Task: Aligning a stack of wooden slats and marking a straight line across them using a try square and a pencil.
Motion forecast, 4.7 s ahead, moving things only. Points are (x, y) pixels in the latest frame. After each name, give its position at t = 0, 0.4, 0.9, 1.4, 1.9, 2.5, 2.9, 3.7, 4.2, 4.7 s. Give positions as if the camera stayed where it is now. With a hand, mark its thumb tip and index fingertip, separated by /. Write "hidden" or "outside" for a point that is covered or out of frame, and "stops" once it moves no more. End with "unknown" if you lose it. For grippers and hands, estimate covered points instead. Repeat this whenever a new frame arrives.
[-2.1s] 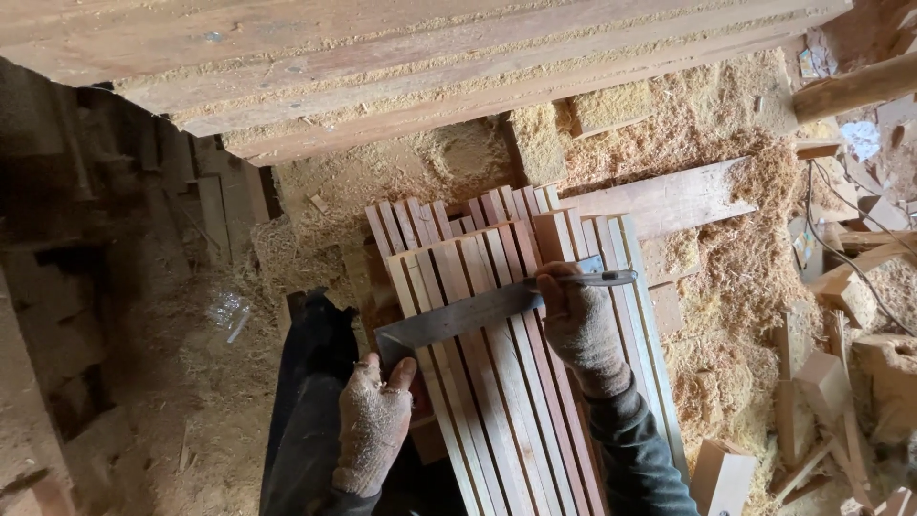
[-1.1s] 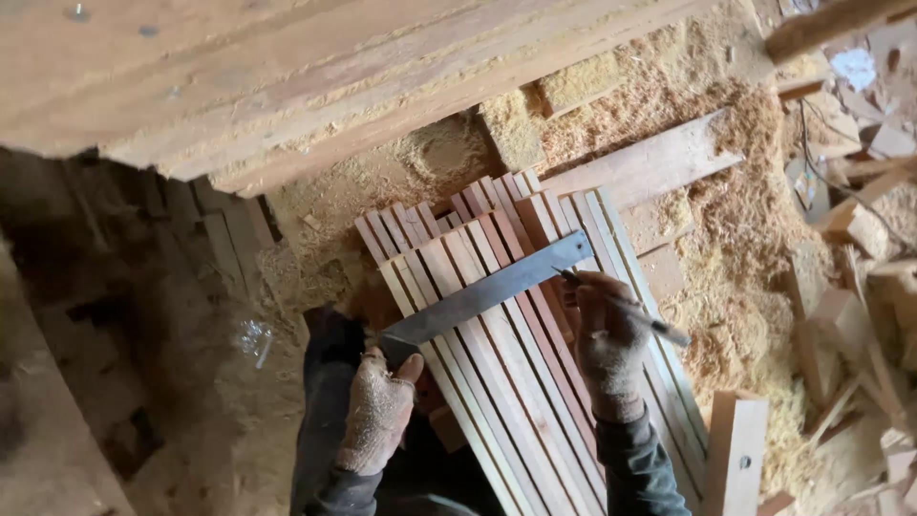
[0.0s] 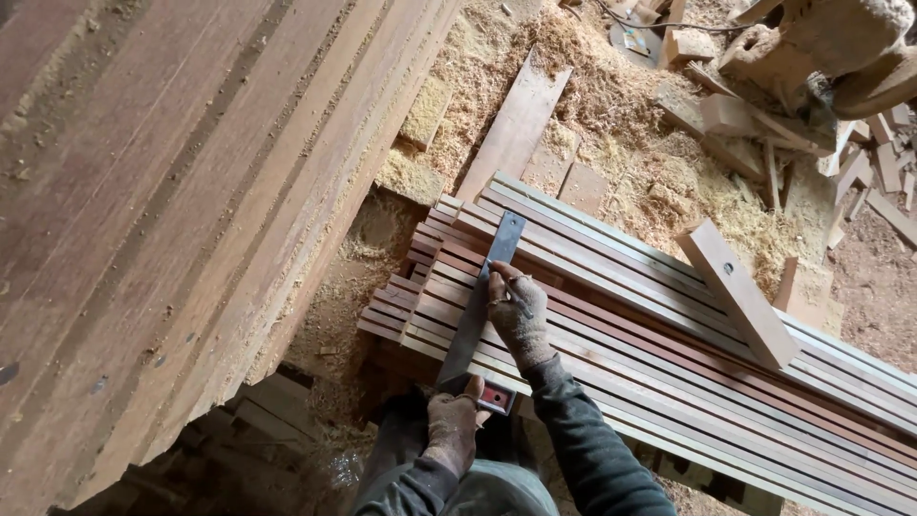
metal try square with red handle: (470, 324) (471, 326) (471, 325) (471, 326) (470, 324) (479, 309) (475, 315) (380, 321) (436, 311) (460, 317)
marking pen: (504, 291) (499, 286) (500, 285) (493, 296) (486, 317) (467, 365) (512, 394) (480, 420) (494, 413) (549, 355)
left hand: (478, 374)/(465, 393) (478, 375)/(466, 393) (478, 376)/(463, 395) (478, 375)/(464, 396) (480, 375)/(476, 389) (486, 374)/(479, 395) (488, 370)/(475, 393) (396, 384)/(390, 416) (439, 377)/(411, 403) (463, 369)/(448, 401)
right hand: (496, 275)/(491, 265) (494, 276)/(490, 266) (496, 274)/(489, 267) (490, 286)/(482, 277) (484, 303)/(476, 293) (461, 346)/(457, 332) (491, 369)/(492, 345) (458, 415)/(461, 387) (483, 407)/(477, 380) (532, 354)/(518, 333)

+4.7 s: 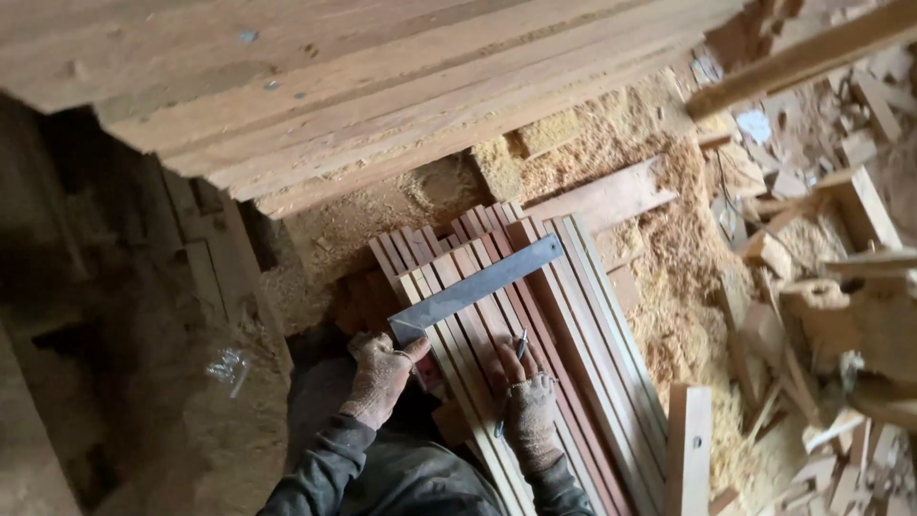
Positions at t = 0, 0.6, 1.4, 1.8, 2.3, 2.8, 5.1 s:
metal try square with red handle: (458, 297) (456, 284) (460, 280) (461, 280) (460, 278) (459, 279) (434, 293)
marking pen: (512, 381) (520, 378) (521, 374) (521, 374) (520, 373) (531, 378) (475, 256)
left hand: (426, 341)/(394, 356) (421, 325)/(420, 321) (422, 322)/(414, 323) (421, 325)/(412, 322) (421, 319)/(413, 323) (423, 319)/(418, 324) (427, 334)/(407, 334)
right hand: (498, 370)/(501, 343) (505, 364)/(507, 344) (510, 361)/(511, 342) (508, 360)/(510, 341) (509, 361)/(510, 342) (519, 361)/(515, 342) (439, 264)/(438, 270)

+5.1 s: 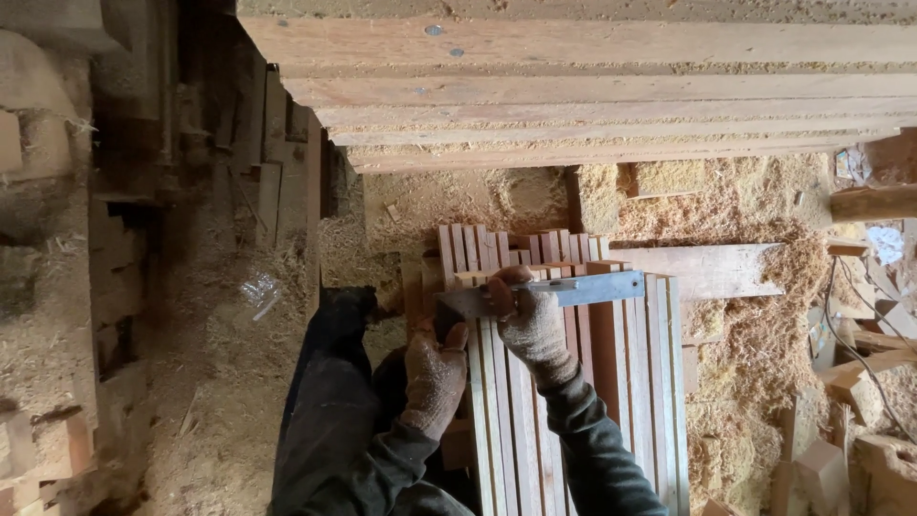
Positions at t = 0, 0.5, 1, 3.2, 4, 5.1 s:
metal try square with red handle: (476, 302) (480, 303) (483, 302) (500, 297) (505, 298) (511, 299)
marking pen: (539, 287) (551, 287) (543, 288) (590, 286) (605, 288) (618, 285)
left hand: (453, 342)/(433, 334) (435, 325)/(432, 308) (464, 324)/(420, 286) (415, 357)/(434, 334) (418, 337)/(428, 330) (453, 326)/(419, 305)
right hand: (497, 281)/(494, 286) (509, 284)/(508, 295) (505, 282)/(502, 291) (546, 277)/(541, 283) (559, 279)/(554, 285) (571, 276)/(561, 281)

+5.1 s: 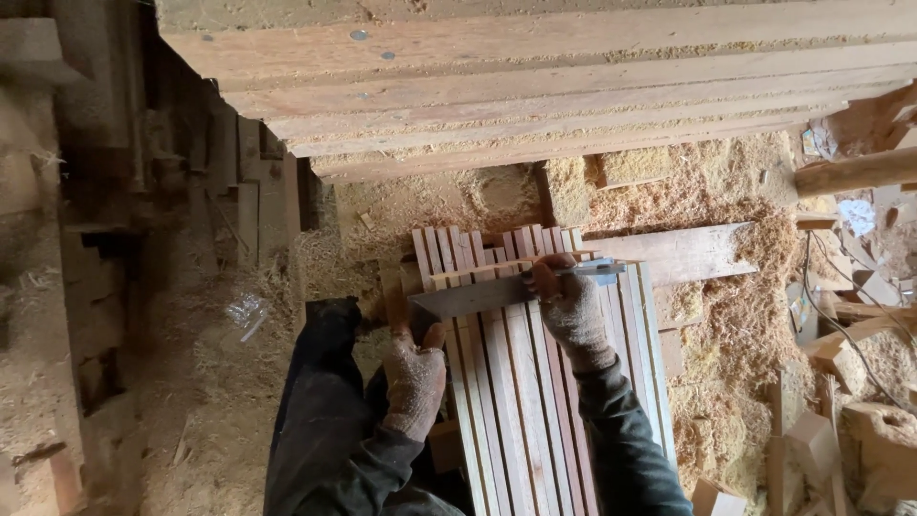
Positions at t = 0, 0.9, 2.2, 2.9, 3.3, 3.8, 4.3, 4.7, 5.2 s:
marking pen: (585, 271) (614, 266) (670, 363) (448, 382) (453, 373) (451, 372) (445, 374) (438, 375) (435, 370)
left hand: (431, 326)/(396, 308) (436, 327)/(423, 326) (433, 327)/(408, 323) (434, 327)/(418, 347) (434, 323)/(423, 344) (433, 319)/(418, 306) (417, 297)/(422, 278) (415, 296)/(422, 279) (415, 290)/(424, 280)
right hand: (538, 266)/(530, 272) (566, 260)/(562, 263) (651, 325)/(637, 319) (401, 382)/(434, 365) (406, 376)/(435, 358) (395, 375)/(437, 356) (400, 378)/(437, 358) (401, 380)/(437, 356) (399, 369)/(432, 349)

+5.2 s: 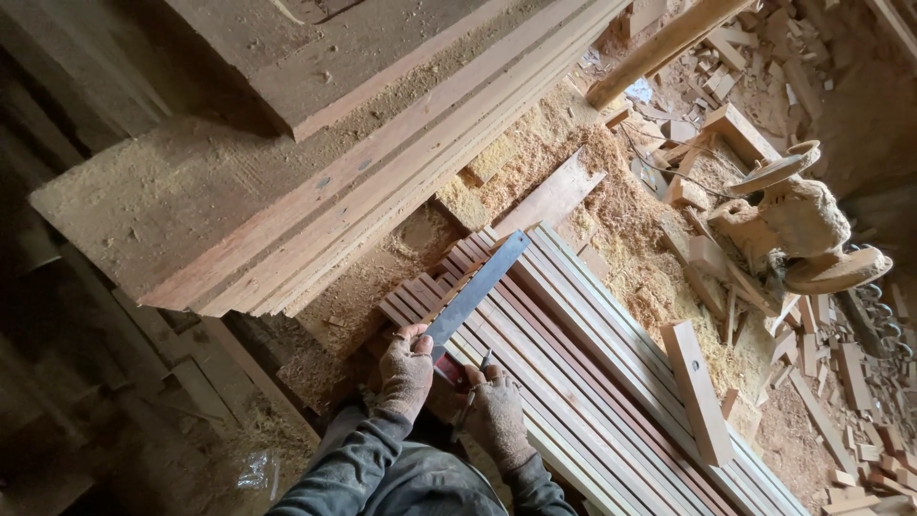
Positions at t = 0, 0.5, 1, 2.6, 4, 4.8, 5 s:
marking pen: (477, 378) (475, 388) (476, 386) (692, 381) (496, 282) (498, 269) (501, 266)
wooden block with a hole: (698, 393) (698, 393) (698, 393) (688, 349) (497, 234) (497, 224) (503, 220)
right hand: (454, 396)/(466, 367) (461, 392)/(467, 364) (459, 396)/(466, 363) (701, 399)/(714, 393) (461, 272)/(475, 250) (472, 258)/(484, 238) (474, 255)/(485, 241)

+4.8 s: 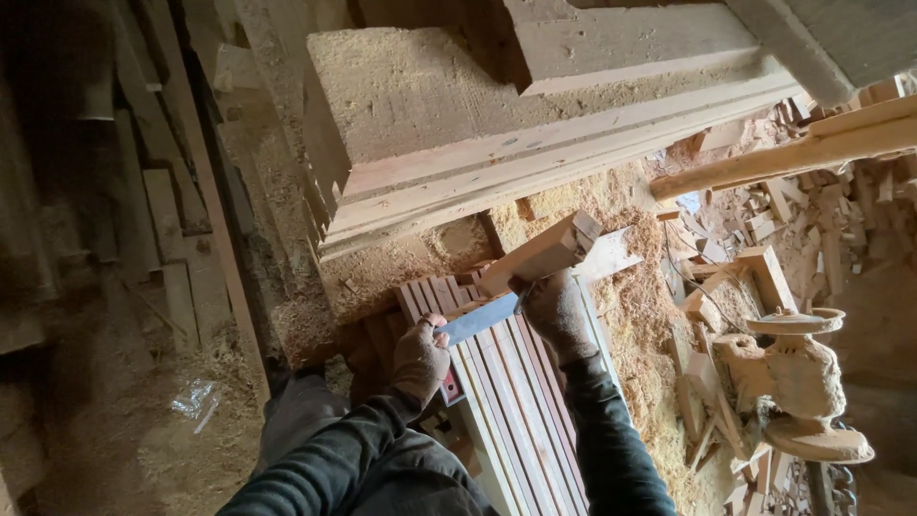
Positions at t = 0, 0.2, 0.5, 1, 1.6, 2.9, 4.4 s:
marking pen: (524, 297) (528, 296) (523, 296) (527, 296) (538, 289) (541, 281) (562, 270)
wooden block with a hole: (540, 255) (547, 254) (542, 256) (544, 256) (561, 252) (560, 250) (583, 244)
right hand: (505, 277)/(522, 264) (508, 275)/(521, 267) (500, 279)/(513, 268) (508, 279)/(517, 270) (519, 271)/(531, 266) (515, 276)/(543, 268) (548, 263)/(574, 252)

